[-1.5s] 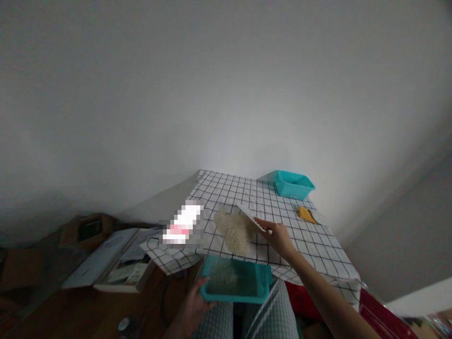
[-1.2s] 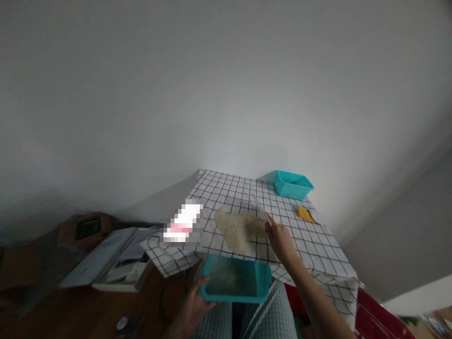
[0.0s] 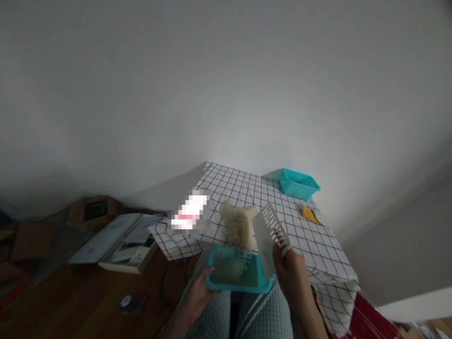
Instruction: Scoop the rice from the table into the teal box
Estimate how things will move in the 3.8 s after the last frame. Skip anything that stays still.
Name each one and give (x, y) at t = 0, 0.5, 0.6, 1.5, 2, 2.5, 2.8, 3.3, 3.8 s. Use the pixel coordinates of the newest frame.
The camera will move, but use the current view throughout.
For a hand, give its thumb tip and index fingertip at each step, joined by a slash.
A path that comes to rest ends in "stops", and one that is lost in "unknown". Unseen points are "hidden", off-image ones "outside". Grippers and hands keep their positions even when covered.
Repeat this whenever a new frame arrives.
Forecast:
teal plastic box: (238, 269) (236, 270) (234, 268) (232, 267) (230, 268) (229, 272) (229, 268) (230, 268) (222, 268)
white slotted plastic scraper: (270, 237) (258, 205) (254, 206) (256, 232) (247, 228) (232, 234) (249, 233) (258, 232) (235, 232)
pile of white rice: (238, 225) (239, 225) (239, 225) (234, 226) (226, 224) (220, 227) (228, 224) (234, 223) hidden
right hand: (274, 243)/(273, 260) (265, 209)/(262, 212) (261, 213)/(257, 215) (259, 239)/(257, 252) (254, 236)/(252, 250) (238, 236)/(232, 244) (256, 241)/(251, 252) (261, 239)/(258, 251) (242, 240)/(237, 252)

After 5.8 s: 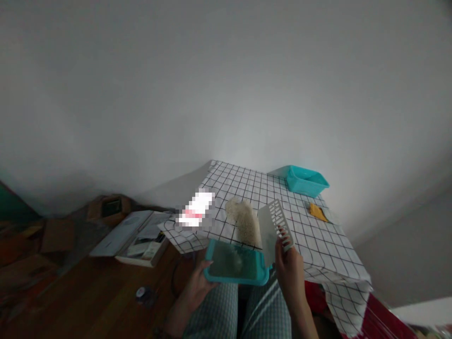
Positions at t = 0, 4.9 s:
white slotted plastic scraper: (273, 232) (244, 213)
pile of white rice: (244, 222) (255, 229)
right hand: (277, 239)/(273, 248) (257, 207)/(253, 208)

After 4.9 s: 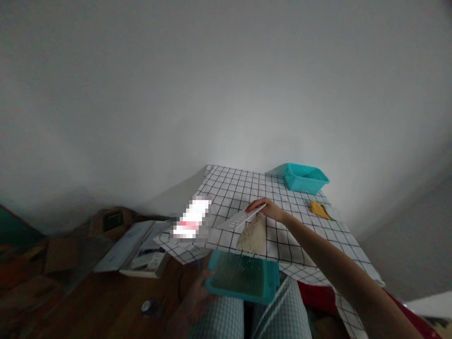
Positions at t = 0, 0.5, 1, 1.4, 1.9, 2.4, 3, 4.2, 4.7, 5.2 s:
teal plastic box: hidden (245, 277) (251, 277) (256, 281) (257, 280) (261, 280) hidden (264, 282) stops
white slotted plastic scraper: (240, 218) (259, 236) (258, 227) (268, 247) (259, 241) (267, 218) (273, 248) (273, 253) (288, 229) (274, 261)
pile of white rice: (253, 235) (247, 260) (256, 244) (255, 271) (273, 248) (266, 242) (268, 259) (253, 280) (274, 247) (256, 281)
right hand: (253, 211)/(249, 213) (271, 222)/(267, 225) (269, 222)/(266, 223) (282, 232)/(277, 236) (273, 231)/(269, 234) (280, 219)/(273, 216) (287, 241)/(280, 241) (286, 240)/(281, 243) (303, 237)/(294, 229) (295, 273)/(281, 260)

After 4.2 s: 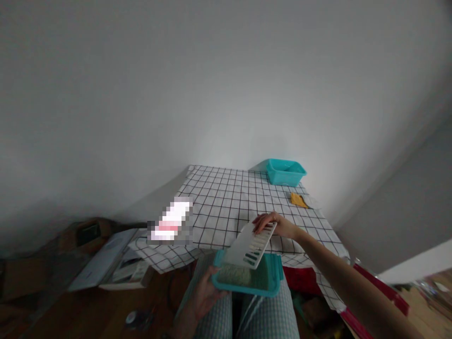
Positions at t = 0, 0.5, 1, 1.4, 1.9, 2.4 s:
white slotted plastic scraper: (251, 245) (267, 222) (253, 252) (261, 235) (249, 262) (268, 230)
pile of white rice: (237, 274) (256, 240) (240, 274) (238, 273) (241, 277) (240, 273)
right hand: (262, 231)/(259, 235) (282, 227)/(273, 221) (273, 261)/(260, 250) (281, 246)/(267, 233) (280, 274)/(259, 258) (281, 248)/(271, 235)

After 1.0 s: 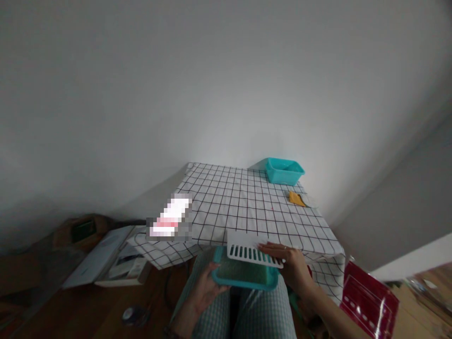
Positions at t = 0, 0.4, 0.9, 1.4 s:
white slotted plastic scraper: (252, 249) (260, 231) (248, 257) (267, 227)
right hand: (271, 257)/(258, 246) (279, 243)/(266, 230) (278, 269)/(257, 254) (280, 245)/(269, 232)

